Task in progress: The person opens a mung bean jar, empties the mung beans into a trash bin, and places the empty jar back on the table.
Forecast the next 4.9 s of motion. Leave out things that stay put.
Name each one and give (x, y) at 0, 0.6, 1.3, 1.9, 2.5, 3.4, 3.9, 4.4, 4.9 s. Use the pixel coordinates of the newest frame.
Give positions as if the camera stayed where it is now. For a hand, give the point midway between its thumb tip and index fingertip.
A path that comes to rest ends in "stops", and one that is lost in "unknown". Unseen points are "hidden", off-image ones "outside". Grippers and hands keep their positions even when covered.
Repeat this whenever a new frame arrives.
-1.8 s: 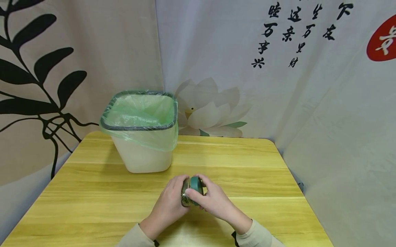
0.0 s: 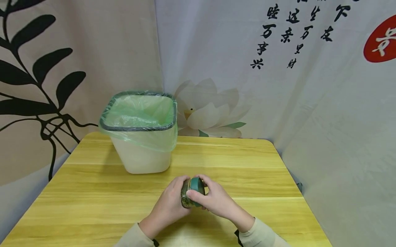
glass jar of mung beans: (184, 193) (185, 193) (184, 195) (182, 194) (182, 194) (182, 190) (181, 188) (179, 188) (176, 187)
green jar lid: (197, 190) (197, 191) (197, 190) (198, 190) (198, 190) (200, 187) (200, 187) (202, 187) (206, 186)
left hand: (186, 191) (186, 189) (185, 194) (184, 194) (184, 193) (185, 189) (183, 188) (181, 187) (178, 185)
right hand: (186, 185) (188, 182) (186, 186) (186, 186) (186, 186) (189, 184) (189, 182) (191, 182) (195, 182)

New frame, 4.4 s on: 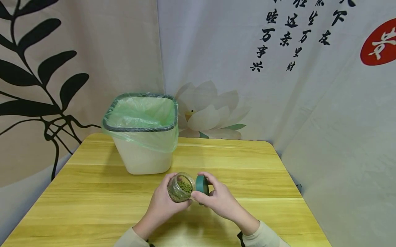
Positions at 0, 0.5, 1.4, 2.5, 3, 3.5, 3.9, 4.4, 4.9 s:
glass jar of mung beans: (180, 188) (176, 187) (170, 187) (166, 189) stops
green jar lid: (202, 187) (206, 186) (214, 182) (246, 165) (250, 160) (252, 157) (254, 157) (252, 161) (252, 165)
left hand: (182, 187) (179, 185) (173, 185) (170, 186) stops
right hand: (192, 182) (196, 182) (203, 176) (237, 159) (243, 154) (246, 152) (248, 152) (247, 157) (247, 162)

